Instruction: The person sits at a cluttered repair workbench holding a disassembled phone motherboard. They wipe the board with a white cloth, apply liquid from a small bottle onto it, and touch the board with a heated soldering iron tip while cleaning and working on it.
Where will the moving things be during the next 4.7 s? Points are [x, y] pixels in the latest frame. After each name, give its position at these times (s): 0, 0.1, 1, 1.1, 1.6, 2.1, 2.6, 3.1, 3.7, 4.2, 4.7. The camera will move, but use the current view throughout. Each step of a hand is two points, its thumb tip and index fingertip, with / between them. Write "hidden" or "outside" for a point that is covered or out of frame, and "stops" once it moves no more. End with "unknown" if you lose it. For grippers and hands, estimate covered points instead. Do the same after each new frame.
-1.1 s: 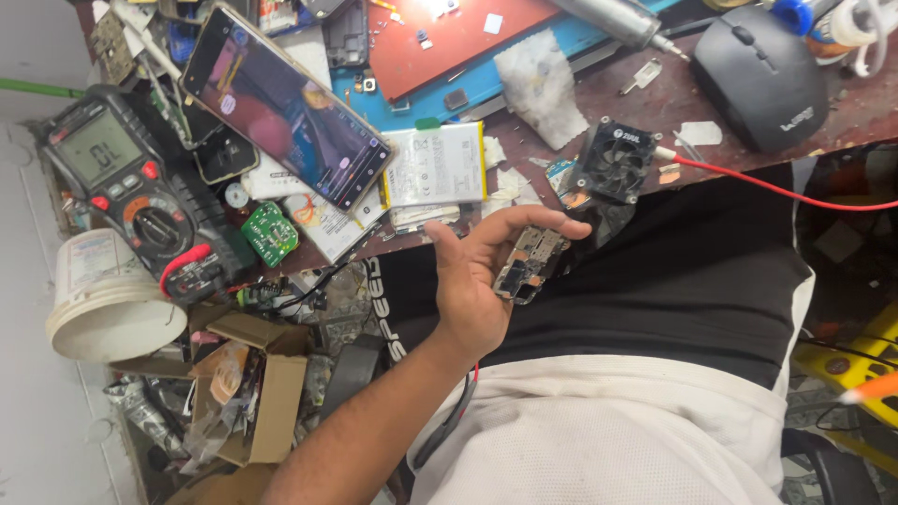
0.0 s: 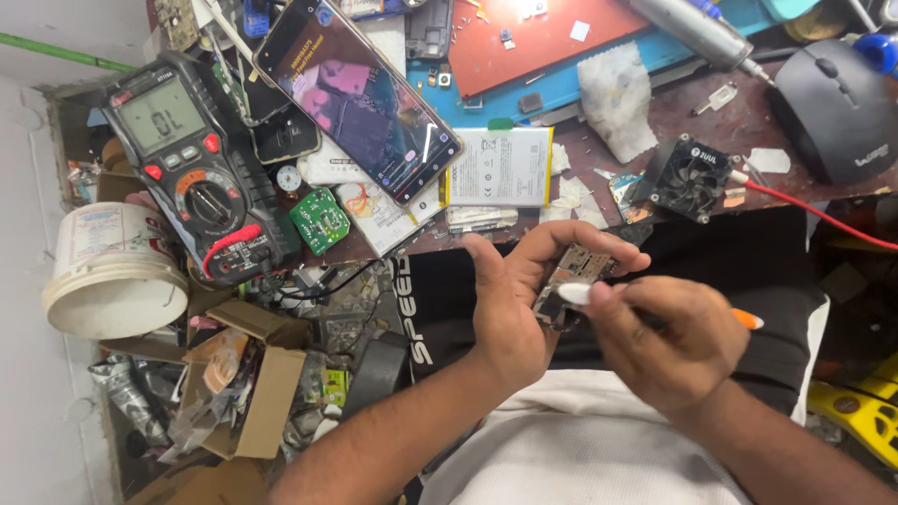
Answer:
phone motherboard: [571, 281] [568, 282] [554, 304] [560, 308] [552, 327] [545, 318] [541, 318] [534, 323] [540, 337] [538, 354] [542, 351]
white and orange toothbrush: [584, 295] [558, 314] [584, 333] [633, 344] [588, 353] [579, 353] [594, 369] [568, 359] [696, 366] [594, 403] [604, 365]
left hand: [458, 247]/[604, 261] [454, 248]/[599, 259] [419, 283]/[594, 289] [410, 277]/[589, 298] [402, 320]/[602, 325] [404, 300]/[582, 318] [391, 316]/[580, 315] [393, 323]/[577, 317] [382, 295]/[544, 331] [381, 357]/[592, 354] [389, 335]/[579, 354]
right hand: [582, 307]/[594, 308] [578, 312]/[588, 312] [609, 331]/[609, 327] [645, 352]/[648, 339] [574, 348]/[579, 347] [618, 375]/[611, 360] [609, 383]/[602, 365] [604, 369]/[585, 354] [703, 380]/[718, 359] [614, 411]/[628, 393] [634, 398]/[636, 384]

